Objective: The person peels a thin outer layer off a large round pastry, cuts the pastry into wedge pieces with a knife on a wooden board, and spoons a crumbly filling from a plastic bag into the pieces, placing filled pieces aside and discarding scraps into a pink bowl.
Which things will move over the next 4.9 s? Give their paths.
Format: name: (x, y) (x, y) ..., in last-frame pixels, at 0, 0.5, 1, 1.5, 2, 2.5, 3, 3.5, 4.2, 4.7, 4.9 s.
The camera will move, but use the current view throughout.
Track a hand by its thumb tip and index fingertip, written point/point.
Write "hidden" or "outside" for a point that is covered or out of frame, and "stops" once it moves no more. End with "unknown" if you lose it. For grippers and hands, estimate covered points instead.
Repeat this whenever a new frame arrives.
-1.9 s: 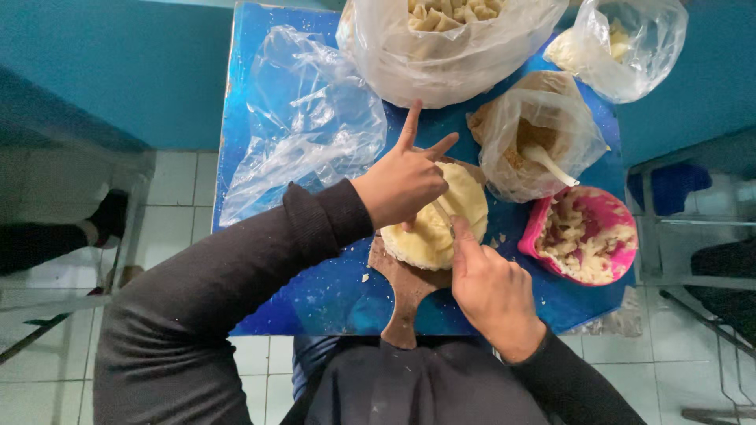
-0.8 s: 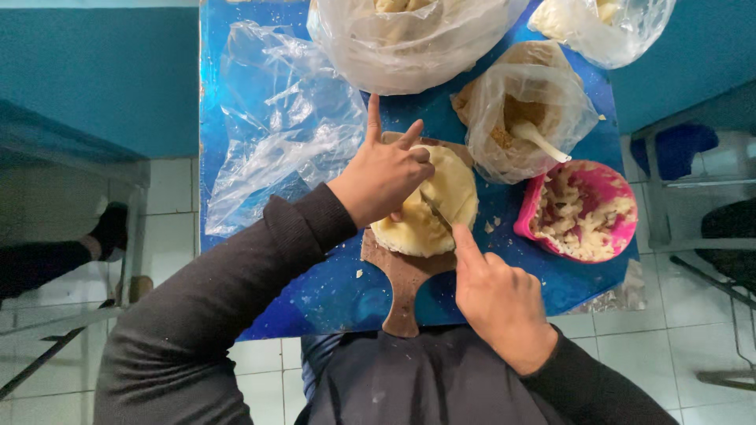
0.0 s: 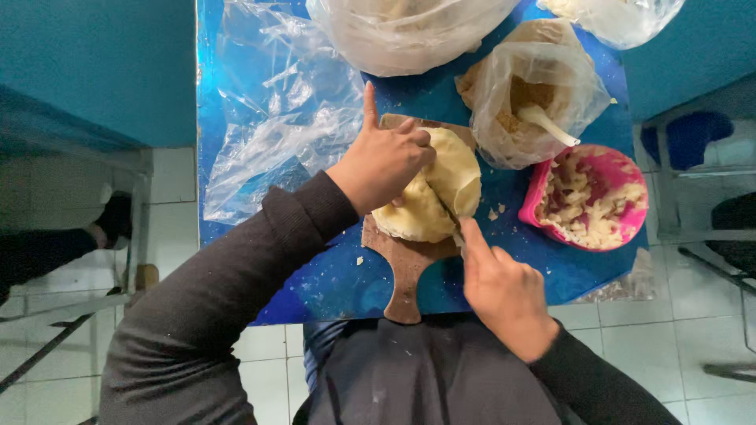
kitchen knife: (449, 215) (449, 209) (539, 246) (523, 231) (522, 237) (522, 237) (522, 237) hidden hidden (509, 237) (522, 233)
stack of pale yellow pastry sheets: (430, 189) (425, 188) (423, 184) (422, 180) (423, 177) (424, 175) (416, 179) (408, 185) (410, 182) (406, 186) (408, 190)
left hand: (391, 197)/(427, 157) (389, 195)/(422, 156) (389, 192)/(427, 136) (385, 196)/(420, 150) (399, 181)/(400, 164) (402, 181)/(369, 153) (397, 178)/(373, 152) (403, 177)/(385, 153) (381, 161)/(364, 137) (379, 172)/(367, 138) (385, 170)/(365, 147)
right hand: (469, 252)/(465, 216) (460, 251)/(456, 216) (542, 294)/(559, 263) (487, 252)/(501, 230) (417, 243)/(420, 211) (439, 223)/(435, 195) (445, 197)/(436, 167) (428, 160)/(413, 130) (447, 201)/(444, 181) (506, 278)/(519, 249) (515, 278)/(543, 251)

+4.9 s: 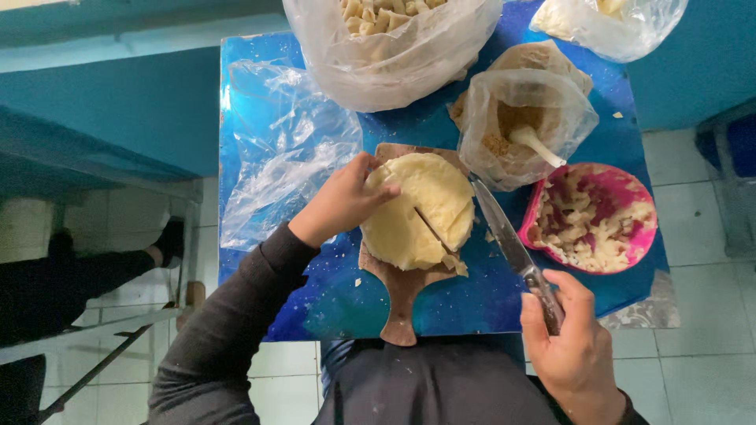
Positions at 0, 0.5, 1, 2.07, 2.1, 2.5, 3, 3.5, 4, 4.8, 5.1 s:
kitchen knife: (517, 255) (420, 204) (412, 195) (506, 241) (504, 237) (495, 228) (477, 304) stops
stack of pale yellow pastry sheets: (418, 210) (416, 215) (416, 218) (408, 229) (408, 229) (410, 240) (431, 272) (458, 213) (458, 179) (457, 188) (451, 191)
left hand: (394, 192)/(376, 170) (385, 188)/(372, 179) (385, 194)/(374, 186) (384, 203)/(384, 185) (383, 204)/(384, 186) (391, 224)/(390, 200) (434, 292)/(440, 273) (440, 250)/(456, 206) (434, 165)/(438, 128) (451, 173)/(416, 162) (449, 186)/(432, 163)
right hand: (526, 300)/(554, 271) (440, 249)/(440, 217) (443, 262)/(431, 220) (528, 293)/(528, 259) (525, 291)/(525, 258) (484, 271)/(498, 240) (437, 296)/(419, 221) (484, 219)/(514, 146) (478, 203)/(509, 152) (475, 222)/(495, 187) (472, 222)/(490, 187)

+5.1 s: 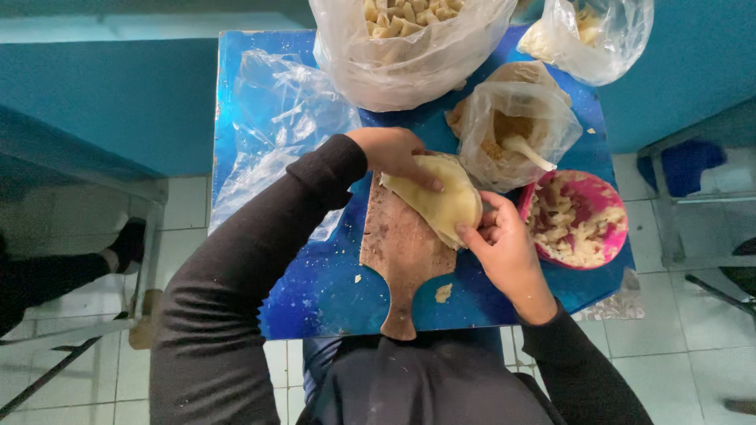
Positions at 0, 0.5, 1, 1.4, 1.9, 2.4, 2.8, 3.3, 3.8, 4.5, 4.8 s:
kitchen knife: (506, 280) (506, 280) (506, 280) (506, 280) (490, 219) (505, 251) (438, 238) (411, 209) (416, 218) (408, 211) (414, 220)
stack of pale yellow pastry sheets: (439, 196) (441, 219) (413, 192) (422, 190) (425, 192) (425, 192) (425, 192) (431, 197) (433, 204) (433, 197) (432, 197)
left hand: (439, 191)/(420, 170) (436, 221)/(423, 188) (408, 198)/(379, 205) (415, 241)/(408, 160) (425, 248)/(423, 170) (399, 211)/(402, 175) (384, 211)/(418, 164) (403, 195)/(418, 187) (411, 196)/(426, 195) (404, 203)/(431, 189) (403, 202)/(433, 189)
right hand: (459, 226)/(475, 194) (459, 250)/(453, 171) (431, 180)/(431, 133) (438, 224)/(432, 160) (485, 247)/(498, 222) (510, 281)/(523, 260) (463, 267)/(470, 234) (443, 254)/(442, 210) (440, 252)/(458, 248) (425, 228)/(441, 227) (428, 241)/(447, 235)

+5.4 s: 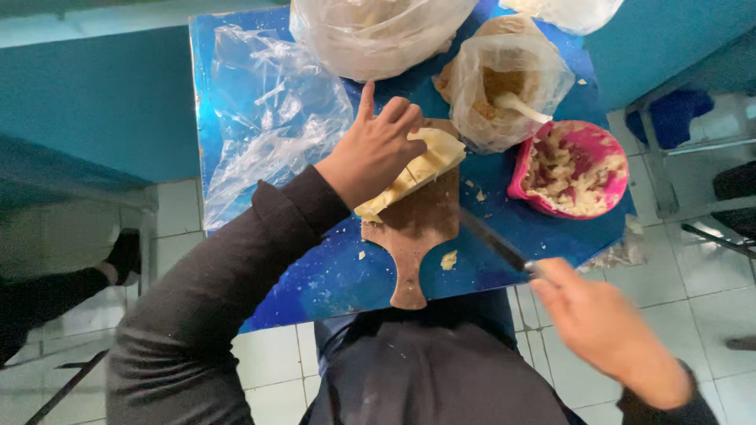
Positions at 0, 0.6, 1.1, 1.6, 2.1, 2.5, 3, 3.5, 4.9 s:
kitchen knife: (502, 248) (572, 82) (580, 91) stops
stack of pale yellow pastry sheets: (419, 169) (415, 164) (416, 162) (404, 166) (400, 164) (403, 162) (414, 165) (415, 166) (286, 140)
torn pastry scrap: hidden hidden hidden hidden hidden (404, 181) outside hidden hidden
left hand: (400, 158)/(414, 154) (383, 169)/(415, 147) (388, 180)/(388, 168) (373, 165)/(383, 152) (365, 175)/(367, 169) (389, 180)/(381, 169) (380, 182)/(366, 159) (402, 185)/(373, 181) (297, 148)/(295, 132)
right hand: (542, 278)/(547, 259) (569, 111)/(574, 80) (590, 105)/(598, 95) (430, 169)/(428, 154) (423, 191)/(416, 180) (417, 200)/(419, 149) outside (467, 121)/(464, 110) (360, 137)/(346, 111)

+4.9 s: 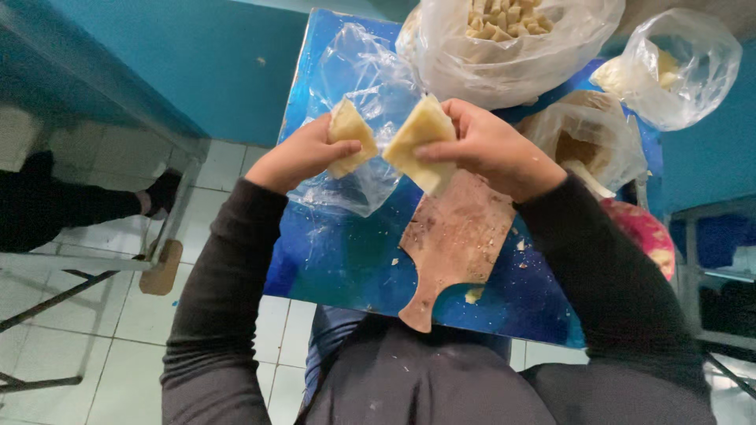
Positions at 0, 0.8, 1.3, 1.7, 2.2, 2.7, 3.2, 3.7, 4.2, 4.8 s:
wooden paddle cutting board: (456, 233) (456, 233) (456, 233) (456, 233) (456, 233) (461, 224) (465, 246) stops
stack of pale yellow pastry sheets: (351, 137) (373, 122) (374, 132) (340, 133) (309, 146) (408, 128) (455, 189) (451, 195) (451, 197) (449, 188)
pastry wedge stack: (423, 144) hidden hidden (388, 110) (374, 113) stops
thin pastry sheet: hidden hidden hidden hidden hidden hidden hidden hidden (515, 162) (473, 160)
left hand: (359, 147)/(361, 132) (338, 128)/(372, 120) (354, 139)/(373, 138) (329, 133)/(338, 120) (298, 146)/(302, 133) (392, 135)/(402, 118) (435, 182)/(458, 175) (448, 206)/(462, 183) (442, 196)/(452, 177) (427, 198)/(444, 163)
right hand: (423, 155)/(417, 129) (384, 122)/(403, 87) (387, 139)/(388, 112) (411, 97)/(411, 81) (378, 140)/(367, 122) (403, 265)/(394, 231) (473, 214)/(475, 197) (464, 226)/(467, 208) (547, 181)/(546, 177) (467, 213)/(473, 200)

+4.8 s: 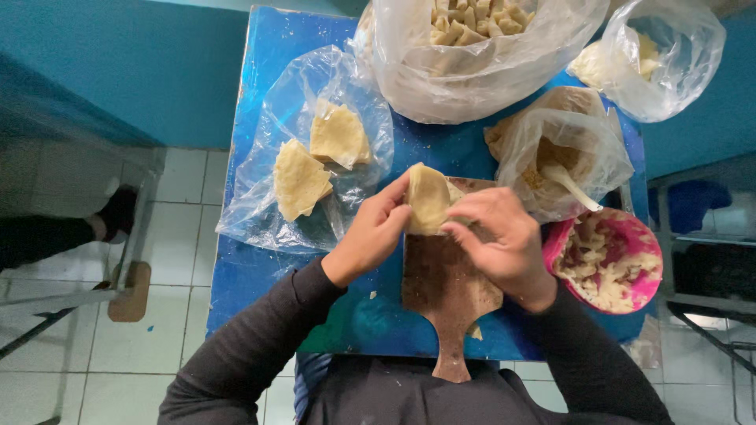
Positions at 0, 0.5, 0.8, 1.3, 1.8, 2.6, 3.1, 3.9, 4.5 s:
stack of pale yellow pastry sheets: (428, 198) (435, 208) (433, 207) (435, 202) (417, 189) (412, 183) (423, 193) (440, 207) (437, 206)
thin pastry sheet: hidden hidden hidden hidden (494, 194) (446, 212) (438, 237) stops
left hand: (405, 209)/(420, 168) (422, 228)/(429, 173) (419, 223)/(427, 175) (413, 216)/(427, 172) (399, 200)/(409, 158) (393, 196)/(397, 155) (401, 204)/(414, 161) (420, 225)/(432, 178) (417, 221)/(430, 172)
right hand: (449, 228)/(454, 213) (446, 230)/(444, 219) (447, 232)/(447, 222) (447, 254)/(445, 233) (533, 182)/(526, 180) (433, 247)/(435, 236) (481, 215)/(478, 193) (449, 238)/(447, 225) (457, 227)/(452, 222)

